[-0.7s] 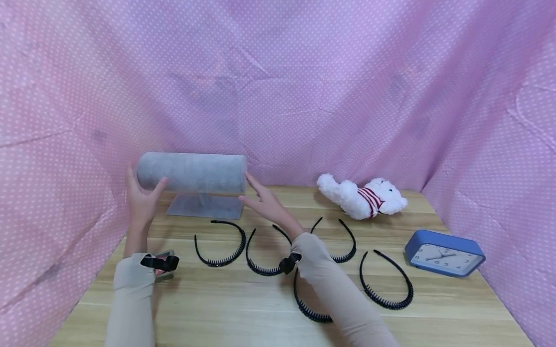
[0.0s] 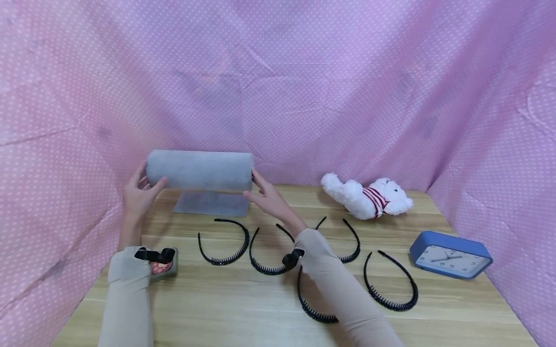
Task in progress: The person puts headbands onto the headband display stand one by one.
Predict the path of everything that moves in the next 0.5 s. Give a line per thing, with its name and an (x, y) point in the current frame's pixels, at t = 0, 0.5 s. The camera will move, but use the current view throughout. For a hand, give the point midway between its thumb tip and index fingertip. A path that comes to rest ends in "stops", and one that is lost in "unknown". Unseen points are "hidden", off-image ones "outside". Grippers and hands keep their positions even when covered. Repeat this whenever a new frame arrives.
gray velvet headband display stand: (202, 173) (229, 172)
left hand: (149, 168) (175, 171)
right hand: (245, 178) (272, 175)

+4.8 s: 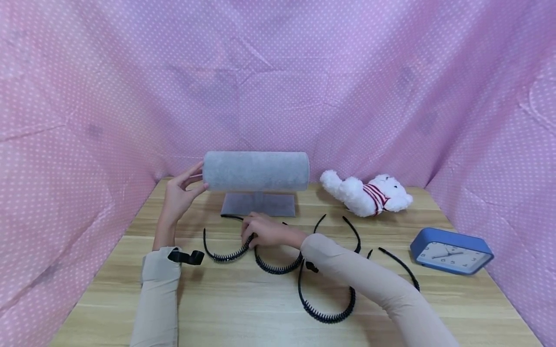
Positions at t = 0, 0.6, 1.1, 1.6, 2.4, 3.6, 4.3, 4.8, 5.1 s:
black toothed headband: (241, 253) (248, 244) (267, 234) (288, 219) (321, 206) (326, 174) (313, 166) (308, 169) (308, 170)
left hand: (200, 174) (200, 174) (200, 174) (201, 174) (200, 175) (206, 171) (206, 169) (210, 164) (210, 165)
right hand: (242, 249) (257, 240) (276, 233) (302, 222) (330, 212) (329, 181) (312, 167) (305, 167) (303, 166)

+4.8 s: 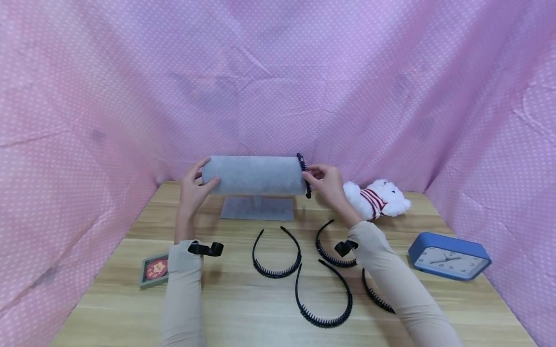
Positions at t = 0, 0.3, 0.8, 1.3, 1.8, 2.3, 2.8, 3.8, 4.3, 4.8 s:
black toothed headband: (305, 173) (305, 174) (299, 175) (296, 176) (291, 176) (288, 176) (281, 176) (260, 176) (252, 176) (244, 176)
right hand: (302, 171) (301, 170) (298, 172) (291, 168) (286, 168) (283, 170) (276, 169) (255, 167) (246, 167) (238, 167)

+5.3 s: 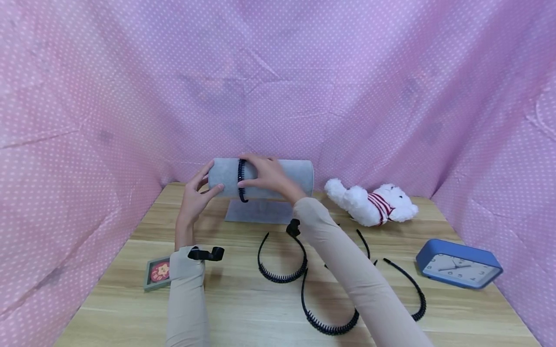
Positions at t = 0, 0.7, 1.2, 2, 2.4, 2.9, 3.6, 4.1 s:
black toothed headband: (242, 177) (230, 178) stops
right hand: (235, 169) (223, 172) (221, 172) (223, 173) (233, 182) (255, 216) (293, 259) (300, 266)

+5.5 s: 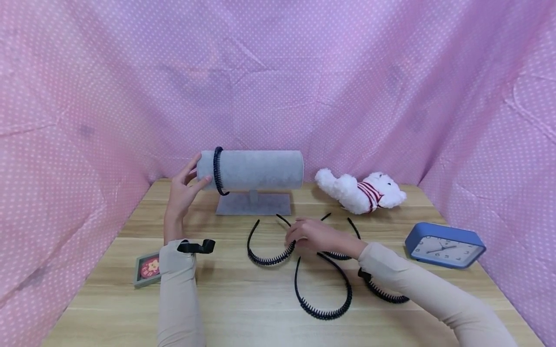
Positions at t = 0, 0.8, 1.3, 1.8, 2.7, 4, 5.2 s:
black toothed headband: (272, 261) (279, 248) (285, 228) (295, 216) (320, 199) (318, 174) (303, 167)
right hand: (289, 248) (292, 245) (298, 232) (306, 224) (329, 209) (321, 183) (302, 171)

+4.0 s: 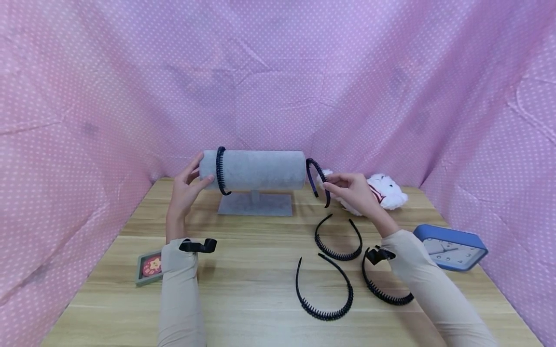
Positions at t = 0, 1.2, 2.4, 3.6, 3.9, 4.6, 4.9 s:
black toothed headband: (321, 174) (305, 167) (302, 169) (303, 168) (301, 168) (290, 168) (286, 168)
right hand: (323, 184) (304, 172) (300, 162) (299, 159) (297, 159) (285, 161) (282, 161)

